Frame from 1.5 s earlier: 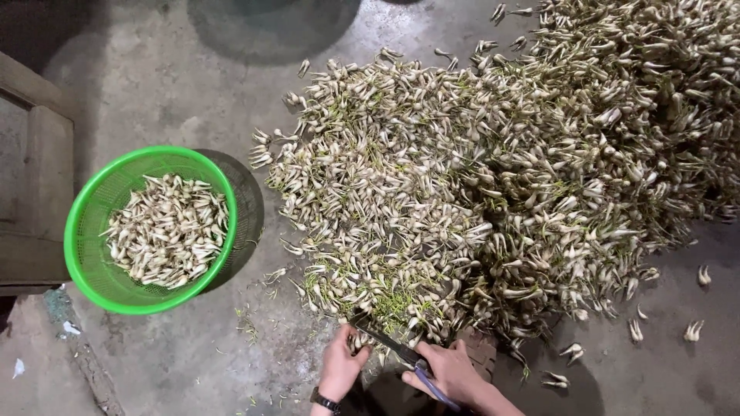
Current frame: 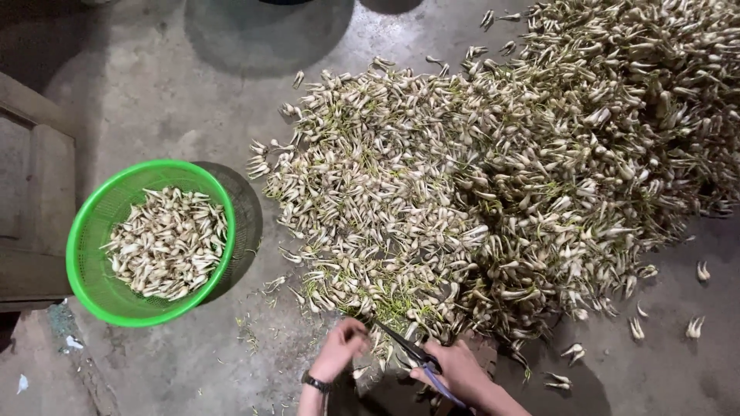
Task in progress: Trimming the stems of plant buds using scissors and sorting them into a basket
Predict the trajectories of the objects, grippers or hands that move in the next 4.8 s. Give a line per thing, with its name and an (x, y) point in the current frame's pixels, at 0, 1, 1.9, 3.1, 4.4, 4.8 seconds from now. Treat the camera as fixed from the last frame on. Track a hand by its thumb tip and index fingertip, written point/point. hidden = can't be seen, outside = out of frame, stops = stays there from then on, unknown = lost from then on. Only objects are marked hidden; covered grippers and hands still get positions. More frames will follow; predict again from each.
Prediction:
purple-handled scissors: (417, 354) (419, 357) (413, 353) (436, 329) (455, 330) (451, 327)
handful of white buds with stems: hidden hidden hidden hidden (309, 294) (284, 309)
left hand: (359, 338)/(364, 330) (366, 345)/(371, 331) (351, 334)/(353, 321) (211, 277)/(189, 261) (327, 330)/(331, 312) (355, 242)/(352, 239)
right hand: (413, 373)/(432, 365) (413, 373)/(425, 366) (418, 370)/(424, 366) (431, 347)/(437, 339) (451, 347)/(457, 346) (445, 343)/(453, 337)

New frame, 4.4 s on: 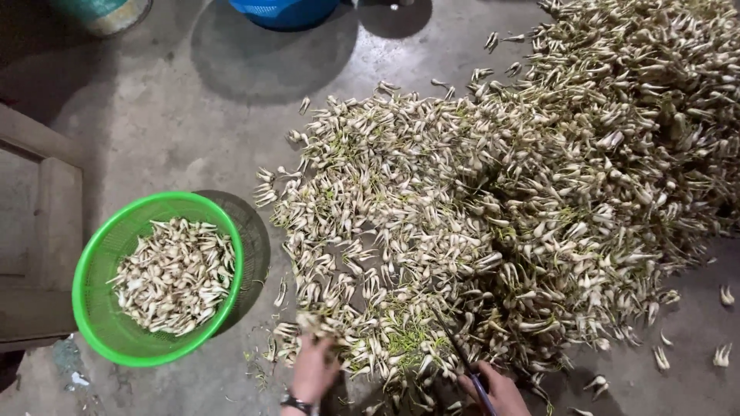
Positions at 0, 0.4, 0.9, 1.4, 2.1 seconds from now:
purple-handled scissors: (465, 362) (461, 359) (449, 359) (441, 372) (467, 355)
handful of white buds with stems: (314, 326) (288, 342) stops
white bud with green stem: hidden (352, 251) (364, 313) (385, 351) hidden
left hand: (333, 364)/(337, 344) (361, 271)/(357, 268) (367, 318)/(366, 300) (391, 357)/(394, 355) (384, 272)/(385, 269)
right hand: (462, 380)/(467, 378) (456, 377)/(463, 370) (446, 376)/(450, 373) (439, 396)/(443, 377) (460, 369)/(466, 360)

